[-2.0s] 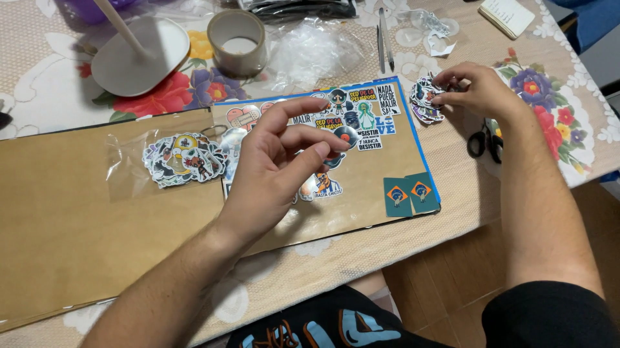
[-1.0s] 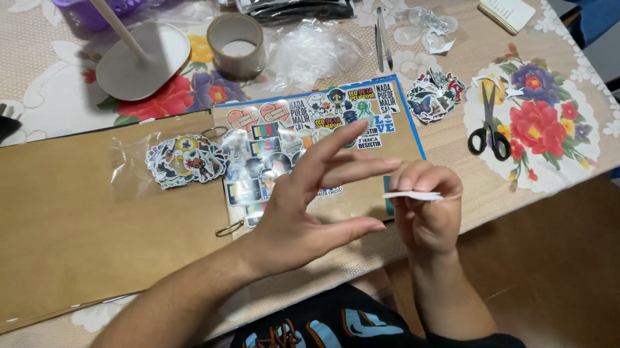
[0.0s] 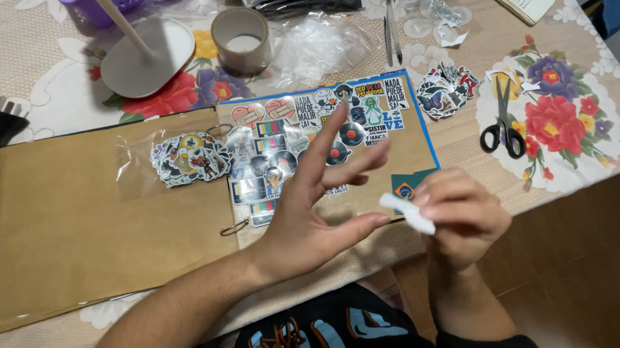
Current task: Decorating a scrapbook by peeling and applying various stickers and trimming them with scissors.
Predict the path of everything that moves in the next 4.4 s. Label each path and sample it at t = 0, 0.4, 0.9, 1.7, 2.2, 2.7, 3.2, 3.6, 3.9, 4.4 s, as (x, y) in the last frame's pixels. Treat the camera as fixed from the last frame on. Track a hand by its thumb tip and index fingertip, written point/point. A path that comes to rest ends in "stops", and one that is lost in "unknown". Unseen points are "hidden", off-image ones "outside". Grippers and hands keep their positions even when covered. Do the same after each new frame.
red cartoon character sticker: (407, 213) (388, 100) (382, 101) stops
blue butterfly sticker: hidden hidden hidden hidden hidden (432, 104) (432, 104) (432, 104) (432, 104) (446, 95)
left hand: (385, 221)/(341, 110) (301, 197)/(268, 141) (295, 200)/(265, 152) (295, 200)/(265, 151) (297, 203)/(270, 153) (319, 206)/(320, 200) (329, 217)/(334, 211) (302, 217)/(316, 182) (272, 215)/(279, 189) (271, 217)/(269, 186)
right hand: (431, 214)/(426, 205) (393, 96)/(392, 77) (385, 97)/(383, 76) (379, 103)/(383, 76) (376, 97)/(385, 80) (357, 195)/(362, 178) (329, 223)/(337, 200) (412, 155)/(419, 147) (439, 105)/(454, 62) (452, 98)/(468, 64)

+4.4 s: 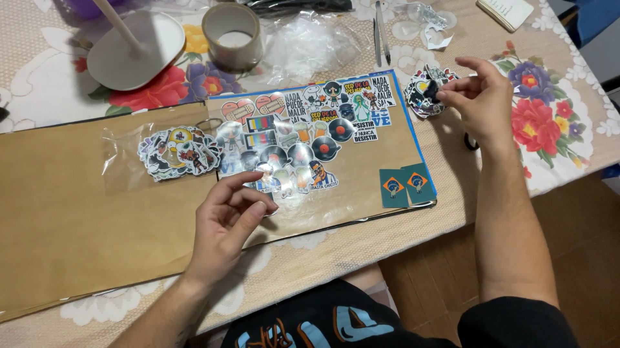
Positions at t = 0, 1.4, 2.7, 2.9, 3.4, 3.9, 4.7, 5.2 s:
blue butterfly sticker: (432, 92) (443, 127) stops
dark cup-shaped sticker: hidden (425, 73) (276, 248) (288, 244) (307, 237) (398, 110) (393, 110) (388, 113)
left hand: (262, 207)/(261, 177) (281, 217)/(279, 196) (286, 253)/(294, 251) (293, 258)/(294, 245) (298, 252)/(298, 245) (311, 244)/(300, 207) (307, 238)/(297, 200) (302, 233)/(301, 201)
right hand: (438, 97)/(454, 64) (436, 87)/(457, 58) (313, 250)/(302, 243) (314, 242)/(301, 240) (322, 243)/(312, 239) (410, 112)/(417, 91) (400, 114)/(410, 101) (403, 123)/(394, 123)

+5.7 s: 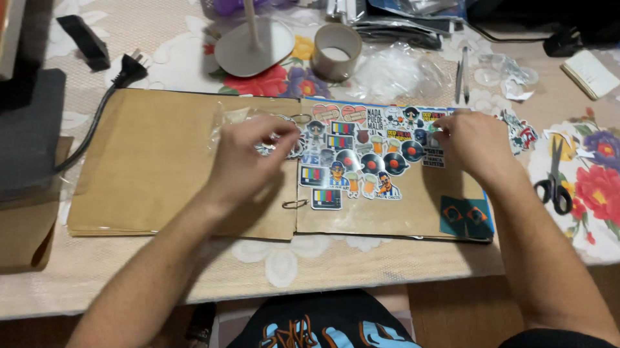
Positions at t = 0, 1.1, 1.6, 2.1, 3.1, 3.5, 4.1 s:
black-handled scissors: (554, 177) (554, 177) (554, 177) (554, 177) (552, 177) (596, 185) (446, 218)
strip of clear tape: hidden hidden hidden (269, 0) (443, 109) (449, 109) (467, 98)
left hand: (297, 136)/(299, 127) outside unknown

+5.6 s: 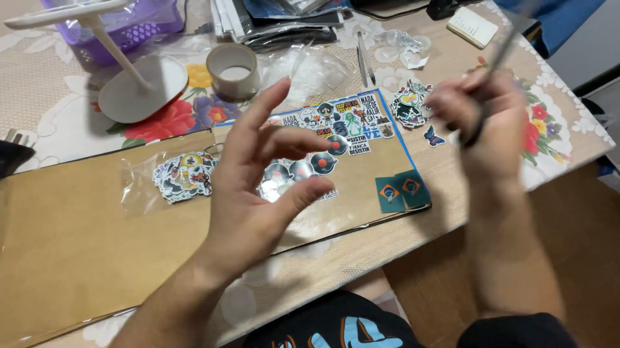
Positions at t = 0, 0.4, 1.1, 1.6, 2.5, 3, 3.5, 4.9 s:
black-handled scissors: (487, 82) (422, 122) (295, 199) (293, 198) (291, 206) (374, 148) (354, 137) (321, 195)
strip of clear tape: hidden hidden (284, 120) (287, 123) (286, 137) (303, 137) hidden (294, 205)
left hand: (336, 183)/(285, 87) (286, 135)/(286, 121) (262, 137)/(267, 126) (267, 137)/(272, 124) (287, 145)/(243, 81) (299, 145)/(249, 81) (273, 157)/(193, 114) (291, 208)/(191, 149)
right hand: (450, 97)/(474, 89) (486, 101)/(510, 87) (285, 229)/(294, 206) (283, 215)/(294, 206) (285, 212)/(291, 210) (339, 171)/(366, 156) (331, 146)/(360, 140) (310, 212)/(321, 198)

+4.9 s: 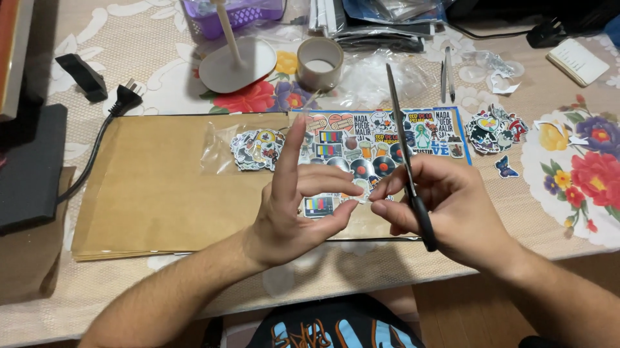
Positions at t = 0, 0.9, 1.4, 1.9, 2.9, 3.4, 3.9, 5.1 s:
black-handled scissors: (412, 189) (388, 210) (381, 247) (420, 201) (397, 237) (398, 237) (414, 256) (576, 192)
strip of clear tape: (365, 196) (358, 202) (362, 202) (375, 199) (393, 187) (389, 184) hidden hidden
left hand: (358, 199)/(296, 124) (355, 200)/(324, 115) (357, 203)/(335, 132) (372, 203)/(328, 111) (385, 190)/(346, 111) (383, 188)/(348, 117) (386, 188)/(375, 118) (332, 174)/(308, 123)
right hand: (376, 207)/(389, 197) (377, 211)/(380, 203) (389, 229)/(380, 219) (381, 206)/(398, 202) (363, 264)/(379, 248) (365, 262)/(385, 254) (430, 321)/(404, 298) (539, 155)/(539, 147)

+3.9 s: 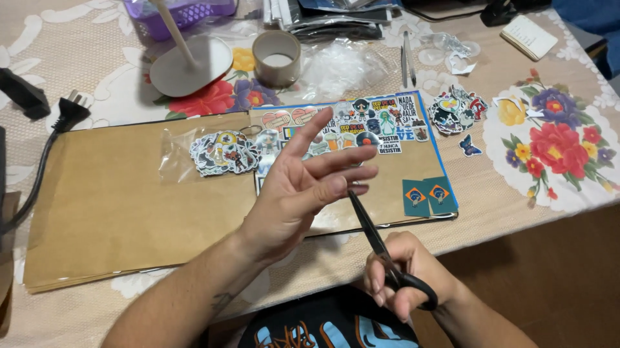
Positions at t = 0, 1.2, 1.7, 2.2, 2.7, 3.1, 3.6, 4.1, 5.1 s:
black-handled scissors: (380, 249) (534, 166) stops
yellow heart sticker: (447, 102) (447, 102) (454, 101) (453, 101) (471, 70) (409, 125) (347, 175) (353, 192) (359, 176)
left hand: (344, 184)/(330, 112) (298, 172)/(268, 122) (297, 174)/(265, 124) (294, 168)/(263, 122) (289, 167)/(260, 121) (314, 187)/(274, 141) (330, 192)/(319, 168) (345, 204)/(289, 132) (348, 198)/(335, 174)
right hand: (402, 311)/(379, 290) (501, 132)/(501, 124) (448, 112)/(462, 101) (450, 107)/(460, 101) (479, 75)/(484, 72) (426, 143)/(428, 138) (373, 200)/(366, 199) (385, 214)/(369, 214) (386, 227)/(367, 208)

